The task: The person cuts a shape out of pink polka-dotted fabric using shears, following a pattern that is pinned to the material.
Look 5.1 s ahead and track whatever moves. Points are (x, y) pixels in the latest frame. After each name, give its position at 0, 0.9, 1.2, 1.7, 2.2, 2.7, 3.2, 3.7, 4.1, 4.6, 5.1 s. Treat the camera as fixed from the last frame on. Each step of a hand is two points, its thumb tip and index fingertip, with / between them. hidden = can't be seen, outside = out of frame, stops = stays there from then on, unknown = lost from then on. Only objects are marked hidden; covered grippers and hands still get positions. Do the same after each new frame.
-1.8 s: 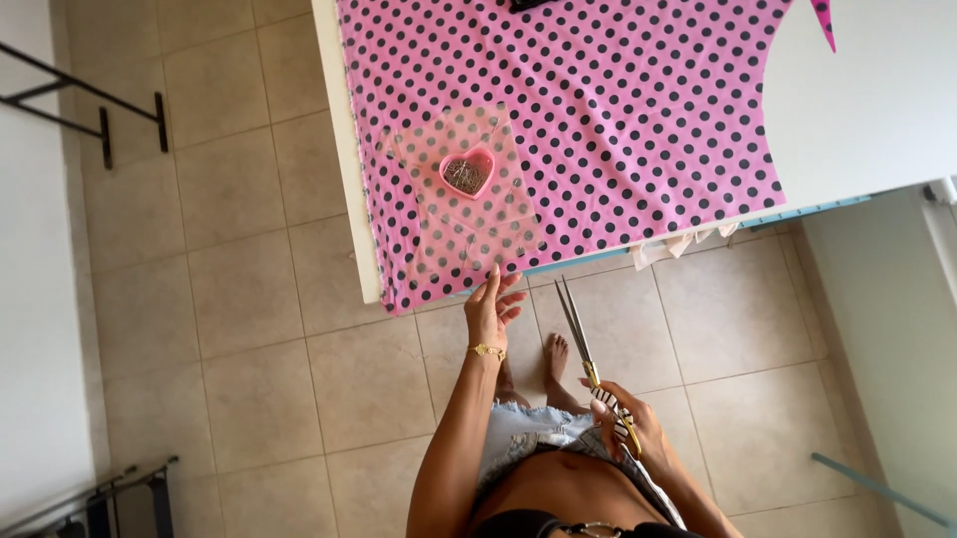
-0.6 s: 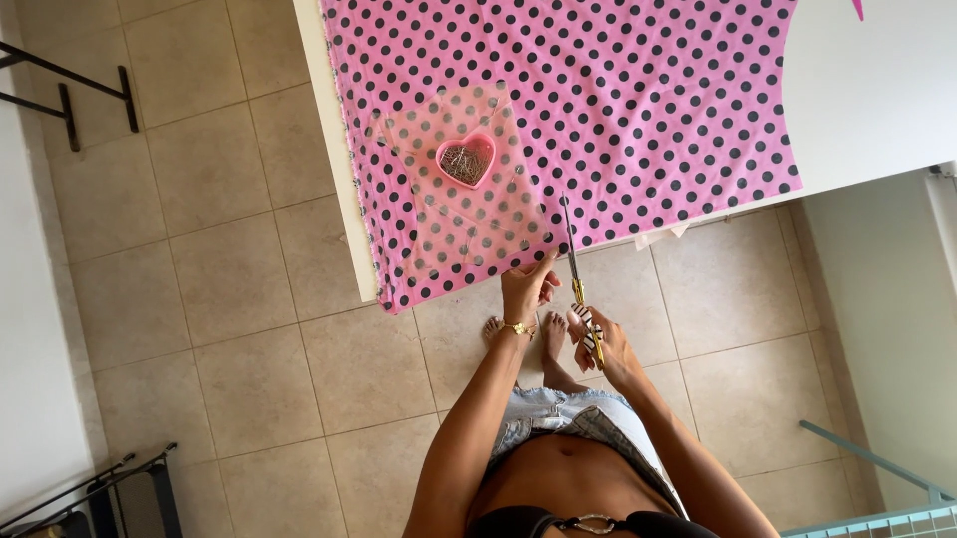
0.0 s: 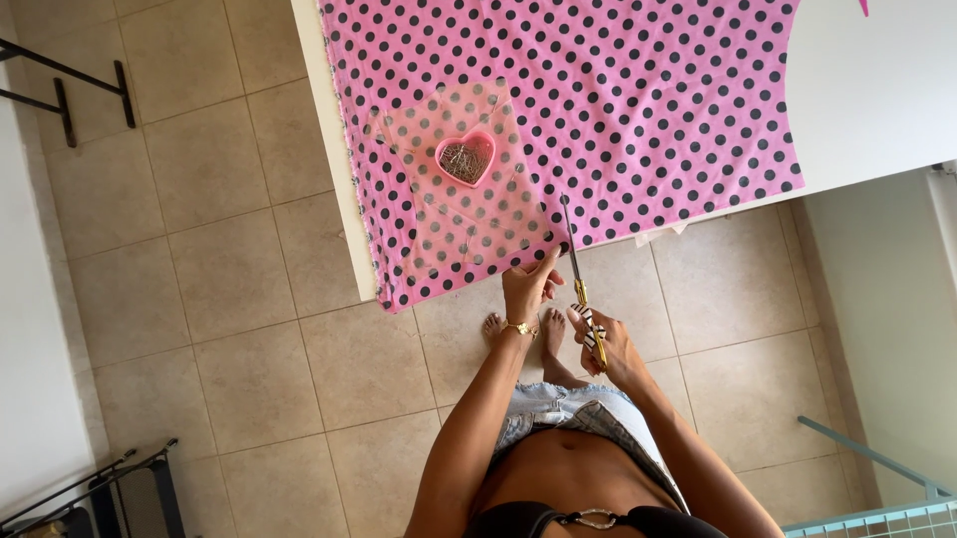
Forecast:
gold-handled fabric shears: (580, 291) (576, 269) (576, 263) (574, 254) (572, 235) (574, 226) (569, 219) (562, 204) (556, 194) (553, 182) (555, 177)
pink polka-dot fabric: (561, 112) (563, 111) (564, 110) (566, 109) (564, 107) (566, 107) (566, 103) (562, 103) (559, 105) (563, 99) (581, 93)
right hand: (569, 313)/(576, 346) (566, 292)/(578, 328) (568, 283)/(578, 318) (564, 275)/(575, 309) (573, 273)/(571, 288) (571, 277)/(575, 282) (566, 277)/(575, 280) (558, 274)/(572, 274) (556, 263)/(570, 267) (564, 232)/(564, 241) (550, 234)/(559, 246)

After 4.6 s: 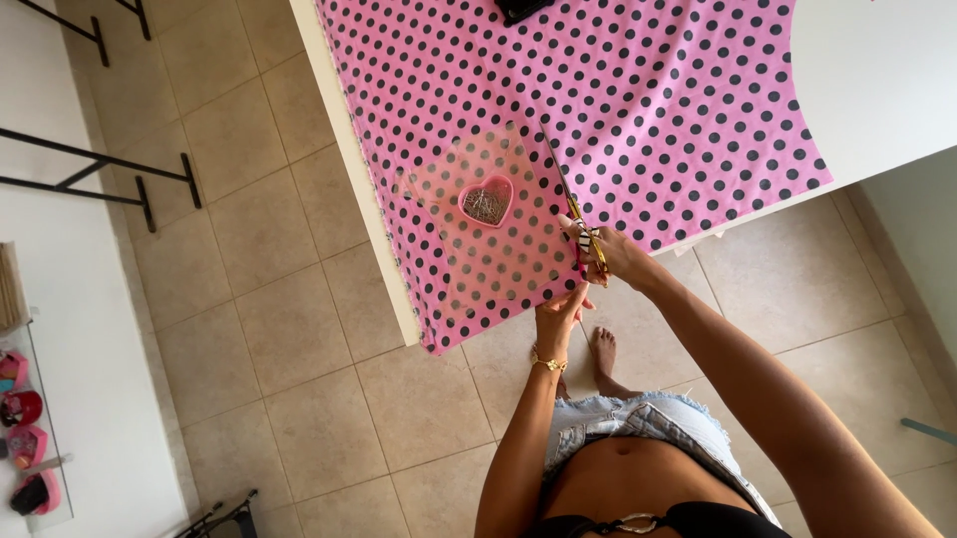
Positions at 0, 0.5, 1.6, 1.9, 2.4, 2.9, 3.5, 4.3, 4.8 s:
gold-handled fabric shears: (573, 206) (573, 202) (557, 183) (561, 175) (557, 170) (551, 161) (553, 149) (552, 143) (594, 162)
pink polka-dot fabric: (568, 131) (568, 128) (562, 129) (561, 127) (561, 126) (564, 126) (567, 125) (561, 120) (550, 112)
left hand: (586, 284)/(592, 303) (588, 283)/(595, 298) (594, 288)/(598, 282) (593, 288)/(597, 280) (594, 286)/(597, 278) (597, 284)/(603, 281) (600, 281)/(610, 293) (592, 280)/(601, 301) (583, 264)/(558, 222)
right hand: (591, 253)/(592, 261) (575, 257)/(586, 267) (563, 216)/(565, 227) (569, 206)/(569, 219) (563, 206)/(561, 217) (560, 192)/(558, 206) (562, 178)/(560, 193) (553, 164)/(555, 184) (608, 166)/(618, 201)

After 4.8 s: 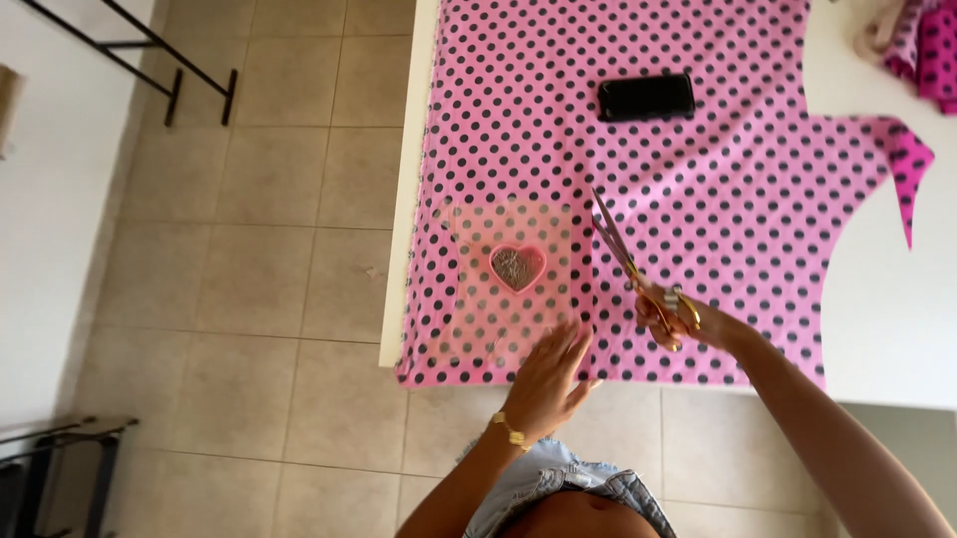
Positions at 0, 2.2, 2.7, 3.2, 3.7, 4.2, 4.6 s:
gold-handled fabric shears: (637, 279) hidden hidden (694, 371) (644, 370) (635, 368) (628, 370)
pink polka-dot fabric: (613, 194) (613, 194) (624, 207) (632, 206) (627, 220) (628, 232) (623, 233)
left hand: (595, 375)/(590, 327) (581, 388)/(573, 376) (557, 378)/(561, 392) (573, 384)/(573, 384) (573, 380)/(582, 390) (569, 381)/(577, 385) (568, 383)/(572, 384)

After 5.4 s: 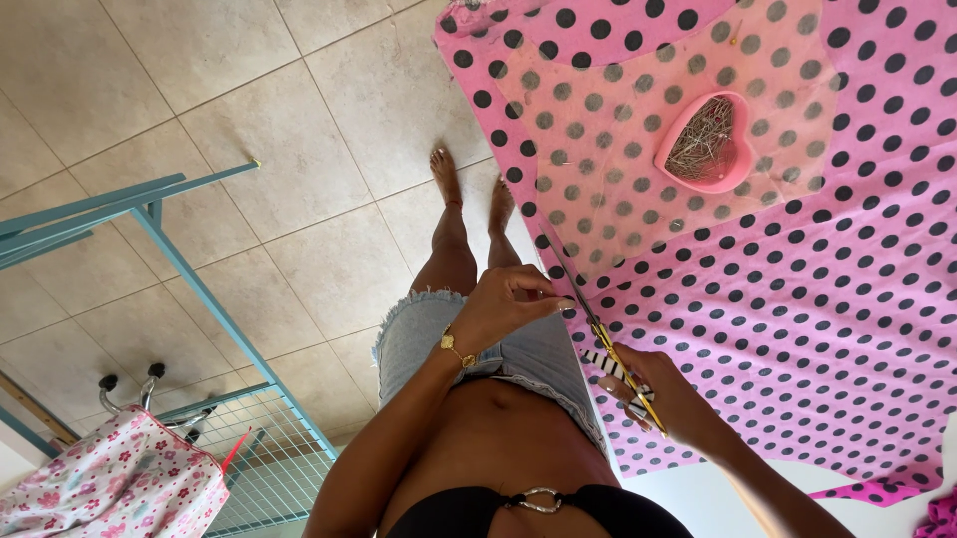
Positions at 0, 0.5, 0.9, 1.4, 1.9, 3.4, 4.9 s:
gold-handled fabric shears: (598, 330) (593, 319) (587, 302) (583, 298) (577, 289) (557, 293) (505, 288)
pink polka-dot fabric: (770, 254) (769, 249) (766, 248) (764, 247) (763, 246) (767, 247) (748, 253)
left hand: (571, 302)/(566, 304) (566, 304)/(564, 299) (565, 298)/(563, 295) (567, 303)/(565, 295) (561, 302)/(563, 296) (505, 268)/(511, 261) (533, 201)/(532, 197)
right hand: (612, 355)/(617, 390) (598, 367)/(595, 372) (589, 349)/(585, 355) (586, 345)/(581, 351) (580, 334)/(576, 340) (561, 342)/(565, 354) (483, 320)/(481, 322)

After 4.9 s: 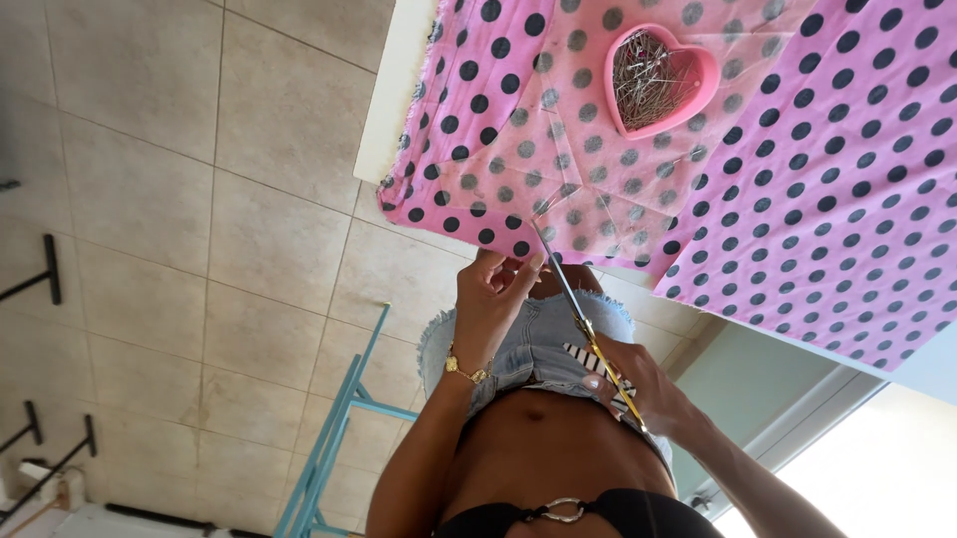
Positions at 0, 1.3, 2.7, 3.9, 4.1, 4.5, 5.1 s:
gold-handled fabric shears: (586, 329) (585, 316) (598, 284) (595, 271) (594, 268) (602, 264) (589, 254)
pink polka-dot fabric: (763, 164) (746, 167) (707, 157) (685, 148) (682, 145) (681, 146) (668, 143)
left hand: (541, 264)/(541, 254) (532, 270)/(534, 258) (516, 246)/(518, 246) (498, 249)/(481, 288) (484, 244)/(489, 266) (479, 242)/(469, 283) (476, 246)/(453, 290)
right hand: (588, 372)/(590, 370) (587, 356)/(599, 363) (619, 336)/(626, 337) (621, 305)/(635, 317) (643, 303)/(641, 325) (627, 310)/(643, 300) (620, 302)/(630, 288)

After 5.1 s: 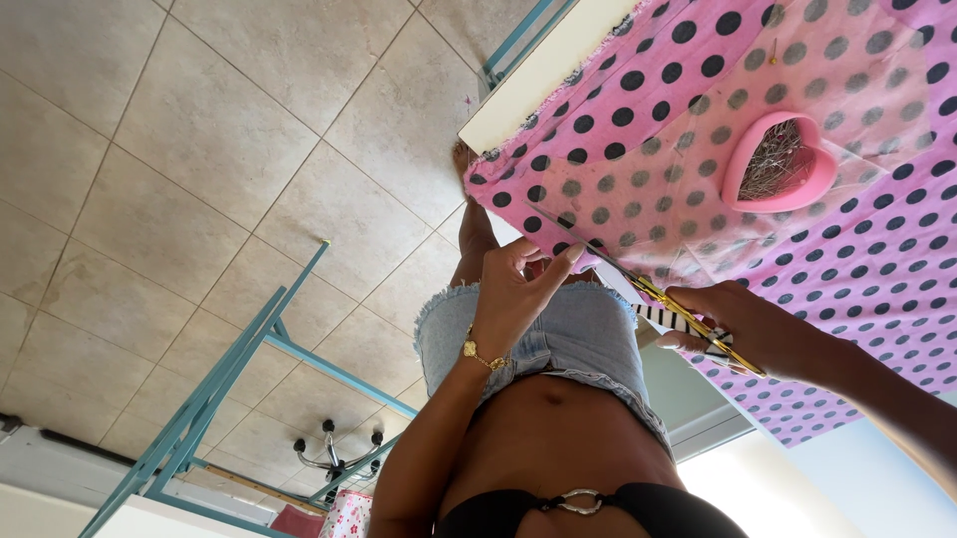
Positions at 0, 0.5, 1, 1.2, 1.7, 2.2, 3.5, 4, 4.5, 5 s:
gold-handled fabric shears: (643, 285) (646, 284) (639, 273) (640, 273) (631, 268) (629, 263) (633, 290) (608, 374) (508, 351) (493, 329)
pink polka-dot fabric: (808, 227) (804, 225) (803, 220) (805, 221) (805, 220) (805, 219) (819, 217) (842, 229) (789, 228) (785, 224)
left hand: (583, 251)/(536, 285) (569, 243)/(557, 264) (569, 245)/(548, 276) (569, 246)/(543, 278) (569, 249)/(565, 261) (571, 247)/(549, 275) (539, 249)/(541, 229) (534, 189)/(520, 218) (522, 202)/(486, 227) (523, 206)/(479, 214)
right hand: (663, 340)/(669, 329) (666, 339)/(679, 329) (664, 327)/(678, 322) (666, 328)/(685, 324) (660, 321)/(664, 311) (659, 317)/(663, 310) (663, 350)/(672, 343) (613, 414)/(602, 416) (491, 389)/(480, 404) (478, 371)/(496, 325)

